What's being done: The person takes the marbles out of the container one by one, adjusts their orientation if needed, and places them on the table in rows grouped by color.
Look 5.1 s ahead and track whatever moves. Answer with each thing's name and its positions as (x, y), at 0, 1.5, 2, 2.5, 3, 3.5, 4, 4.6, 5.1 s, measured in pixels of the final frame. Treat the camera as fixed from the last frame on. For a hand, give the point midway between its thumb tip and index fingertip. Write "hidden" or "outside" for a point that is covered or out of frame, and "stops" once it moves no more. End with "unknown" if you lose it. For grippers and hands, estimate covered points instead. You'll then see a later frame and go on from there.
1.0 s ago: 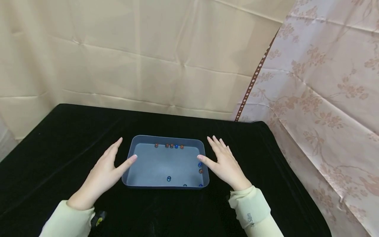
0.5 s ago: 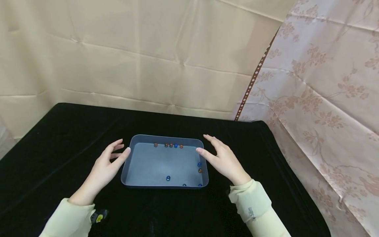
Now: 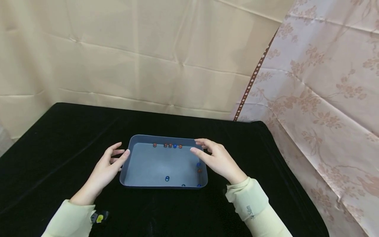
left hand: (125, 147) (127, 150) (128, 154) stops
right hand: (194, 144) (171, 161) (165, 169) (165, 174) (165, 176) (166, 178) stops

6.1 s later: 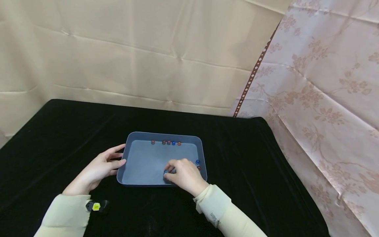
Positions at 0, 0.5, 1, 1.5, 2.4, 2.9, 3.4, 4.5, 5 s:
blue glass marble: (165, 172) (165, 170) (162, 171) (157, 177) (151, 193) (152, 196) stops
right hand: (164, 173) (164, 172) (161, 173) (156, 179) (151, 196) stops

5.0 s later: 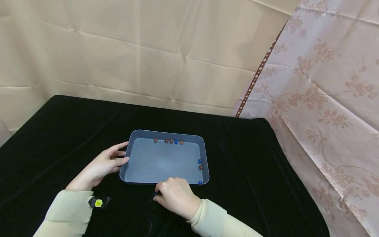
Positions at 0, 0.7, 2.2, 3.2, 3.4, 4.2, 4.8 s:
dark blue glass marble: (200, 182) (200, 182) hidden hidden hidden hidden (193, 168)
right hand: (155, 196) (158, 190) (190, 179) (200, 180) (201, 182) (201, 181) (192, 171)

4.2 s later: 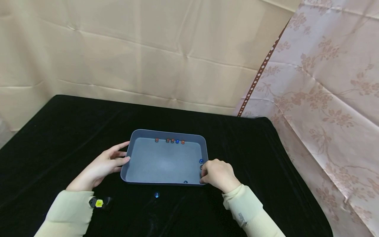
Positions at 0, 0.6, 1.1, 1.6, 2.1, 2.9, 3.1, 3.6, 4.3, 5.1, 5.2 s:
dark blue glass marble: hidden (195, 168) (186, 171) (181, 174) (178, 179) (175, 189) (174, 191) (171, 192) stops
right hand: (202, 180) (193, 171) (184, 174) (180, 176) (177, 182) (174, 192) (172, 193) (170, 195) stops

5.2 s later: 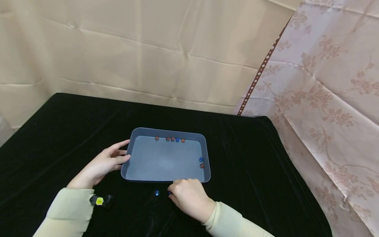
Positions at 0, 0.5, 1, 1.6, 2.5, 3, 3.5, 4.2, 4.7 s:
right hand: (169, 194) (171, 195) (168, 193) (167, 181) (169, 179) (174, 179) (176, 178) (182, 178) (184, 180)

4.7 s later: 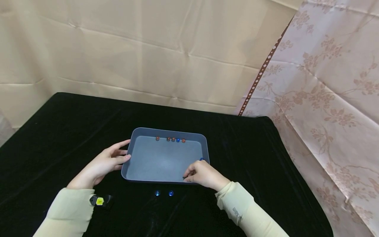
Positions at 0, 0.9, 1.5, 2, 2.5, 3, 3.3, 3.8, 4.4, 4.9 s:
blue glass marble: (185, 178) (184, 176) (185, 172) (185, 179) (187, 184) (187, 187) (186, 188) (186, 190) stops
right hand: (184, 180) (183, 177) (184, 175) (185, 181) (187, 186) (186, 190) (185, 191) (185, 193) stops

